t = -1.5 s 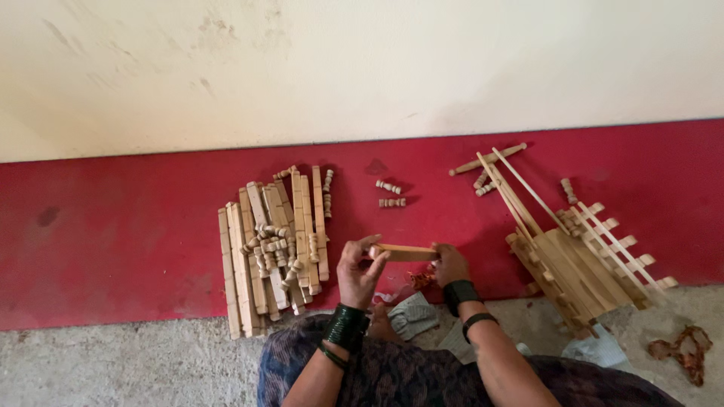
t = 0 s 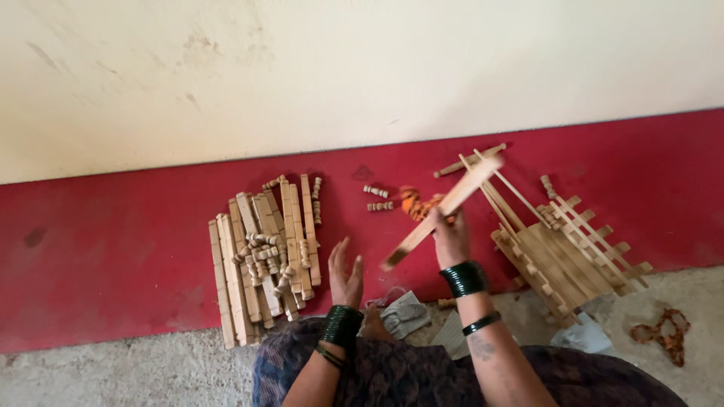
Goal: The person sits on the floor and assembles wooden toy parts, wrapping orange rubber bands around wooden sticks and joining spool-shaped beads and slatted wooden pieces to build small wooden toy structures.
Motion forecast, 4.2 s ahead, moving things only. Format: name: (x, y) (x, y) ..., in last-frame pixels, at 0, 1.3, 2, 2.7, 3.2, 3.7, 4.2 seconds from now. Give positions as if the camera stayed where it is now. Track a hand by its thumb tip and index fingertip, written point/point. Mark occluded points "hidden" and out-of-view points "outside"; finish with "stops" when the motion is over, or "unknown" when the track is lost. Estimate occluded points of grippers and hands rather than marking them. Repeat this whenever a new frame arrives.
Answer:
flat wooden bar: (443, 211) (348, 243) (369, 253) (379, 258) (385, 263) (378, 263) (374, 264)
orange rag: (419, 205) (357, 245) hidden hidden (390, 279) hidden hidden
left hand: (360, 257)/(346, 239) (351, 250)/(345, 231) (349, 251)/(348, 232) (344, 249)/(353, 233) (358, 248)/(365, 234) (337, 246)/(345, 229) (320, 246)/(331, 231)
right hand: (436, 211)/(439, 200) (371, 258)/(364, 250) (375, 267)/(373, 241) (382, 271)/(376, 238) (392, 274)/(391, 253) (404, 278)/(398, 261) (419, 252)/(406, 250)

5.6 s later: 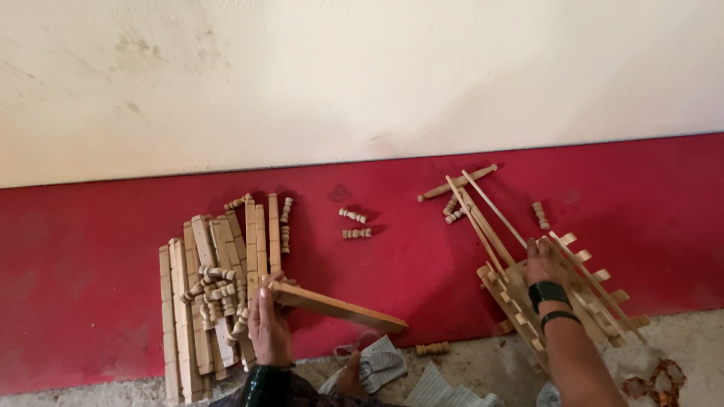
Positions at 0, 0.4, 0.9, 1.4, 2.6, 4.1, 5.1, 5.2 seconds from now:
small turned wooden spindle: (353, 215) (353, 215) (353, 215) (353, 215) (316, 250) (293, 234) stops
small turned wooden spindle: (356, 233) (356, 233) (356, 233) (356, 233) (341, 254) (302, 250) stops
small turned wooden spindle: (455, 216) (455, 216) (455, 216) hidden (337, 214) (317, 256) stops
small turned wooden spindle: (450, 206) (450, 206) (450, 206) (451, 202) hidden (292, 272) stops
small turned wooden spindle: hidden (548, 258) (481, 267) (415, 277) stops
left hand: (259, 289)/(278, 272) (265, 273)/(285, 258) (268, 271)/(289, 256) (272, 275)/(291, 261) (276, 277)/(296, 263) (263, 280)/(282, 266) (269, 275)/(294, 263) (271, 272)/(292, 259)
right hand: (532, 264)/(533, 240) (543, 273)/(544, 250) (496, 246)/(494, 239) (444, 217)/(436, 200) (361, 251)/(345, 232) (450, 214)/(447, 214) (437, 297)/(433, 295) (434, 331)/(427, 316)

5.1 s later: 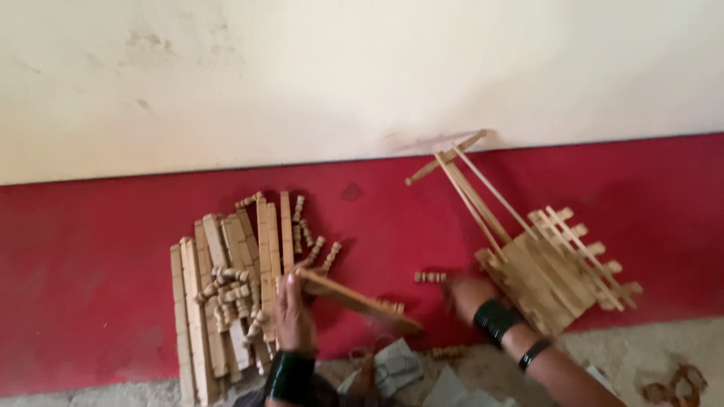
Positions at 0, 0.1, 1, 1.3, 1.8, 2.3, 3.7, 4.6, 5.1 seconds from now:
flat wooden bar: (358, 301) (358, 307) outside outside (576, 384) outside outside (425, 381) (394, 353)
orange rag: hidden hidden (406, 294) (414, 323) (449, 284) (433, 244) (451, 325) (401, 264) (411, 311)
small turned wooden spindle: (448, 352) (444, 352) (385, 300) hidden hidden hidden hidden hidden (357, 267)
left hand: (287, 279)/(311, 266) (289, 276)/(309, 262) (324, 300)/(333, 282) (391, 286)/(392, 271) (464, 245)/(459, 231) (425, 244)/(416, 232) (394, 254)/(392, 240) (384, 250)/(391, 231) (333, 266)/(342, 241)
right hand: (453, 298)/(448, 296) (450, 332)/(442, 316) (402, 317)/(385, 283) (398, 316)/(399, 296) (431, 285)/(432, 265) (456, 230)/(440, 219) (460, 292)/(454, 281) (393, 274)/(401, 244) (405, 302)/(404, 288)

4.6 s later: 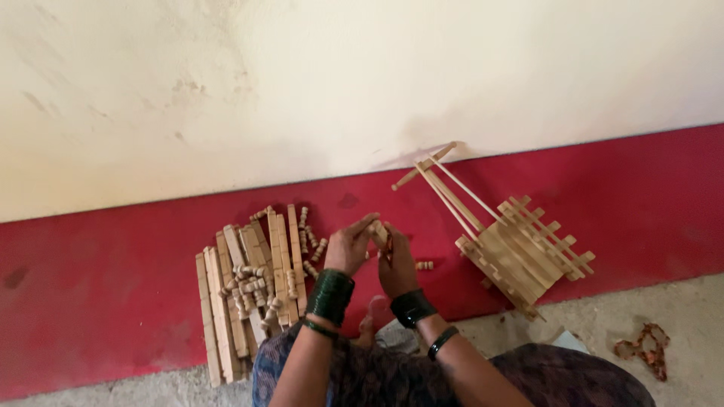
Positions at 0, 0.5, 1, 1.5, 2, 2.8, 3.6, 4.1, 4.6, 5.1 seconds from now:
flat wooden bar: (381, 237) (371, 254) (448, 200) (484, 219) (472, 232) stops
flat wooden bar: (296, 258) (296, 258) (296, 258) (296, 258) (296, 258) (298, 251) (401, 212) (394, 219) (367, 260) (354, 261)
orange rag: (388, 241) (402, 288) (467, 270) (526, 253) (492, 255) (484, 259) (391, 265) (396, 202) (378, 266) hidden
left hand: (372, 225)/(376, 211) (333, 243)/(339, 225) (340, 250)/(339, 235) (333, 254)/(338, 242) (322, 274)/(309, 257) (319, 288)/(306, 261) (390, 283)/(387, 262) (365, 256)/(355, 232) (342, 251)/(357, 243) (323, 242)/(331, 225)
right hand: (382, 249)/(386, 225) (397, 281)/(395, 269) (494, 246)/(491, 236) (525, 253)/(524, 237) (494, 253)/(487, 239) (486, 261)/(480, 242) (408, 227)/(401, 216) (378, 205)/(387, 192) (337, 265)/(345, 251) (370, 279)/(371, 249)

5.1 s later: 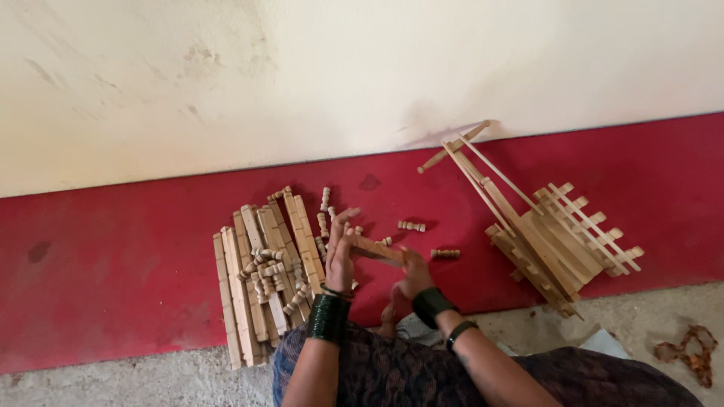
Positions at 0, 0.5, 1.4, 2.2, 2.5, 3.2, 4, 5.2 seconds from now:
flat wooden bar: (380, 251) (381, 256) (374, 254) (387, 242) (392, 224) (410, 225) (414, 229) hidden
orange rag: hidden hidden (384, 260) (382, 252) (394, 241) (413, 249) (421, 260) (409, 188)
left hand: (349, 232)/(357, 212) (349, 240)/(360, 212) (348, 238)/(350, 222) (355, 222)/(361, 214) (379, 195)/(381, 192) (409, 192)/(392, 188) (402, 189)/(411, 184) (403, 200)/(411, 183)
right hand: (393, 267)/(396, 236) (383, 270)/(370, 233) (395, 258)/(387, 241) (390, 253)/(382, 244) (399, 225)/(389, 219) (414, 234)/(415, 215) (429, 245)/(417, 226) (401, 209)/(417, 174)

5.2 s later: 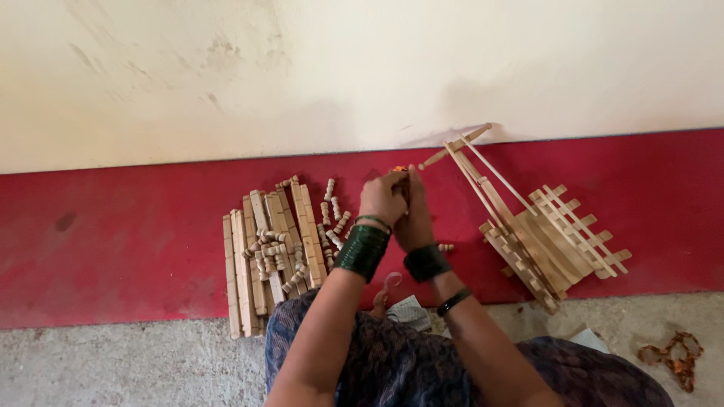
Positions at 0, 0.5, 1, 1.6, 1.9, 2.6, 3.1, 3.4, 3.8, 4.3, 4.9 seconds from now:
flat wooden bar: hidden (408, 225) (410, 232) (411, 240) (404, 232) (405, 233) (406, 234) (398, 227) (374, 249) (411, 217) (528, 217)
orange rag: (400, 174) (405, 244) (401, 225) (406, 229) (404, 257) (402, 239) (404, 257) (415, 257) (428, 256) (445, 255) (555, 256)
left hand: (397, 188)/(406, 173) (396, 187)/(401, 183) (396, 189)/(404, 179) (414, 185)/(420, 170) (399, 196)/(411, 169) (398, 200)/(417, 191) (399, 197)/(420, 191) (394, 200)/(416, 191) (341, 218)/(358, 197) (326, 235)/(324, 225) (337, 281)/(336, 272)
right hand: (392, 193)/(408, 161) (397, 232)/(402, 218) (407, 213)/(406, 195) (414, 207)/(404, 192) (406, 241)/(400, 230) (390, 227)/(398, 206) (403, 252)/(403, 245) (391, 224)/(398, 207) (408, 274)/(401, 265) (451, 249)/(453, 244) (562, 244)/(572, 229)

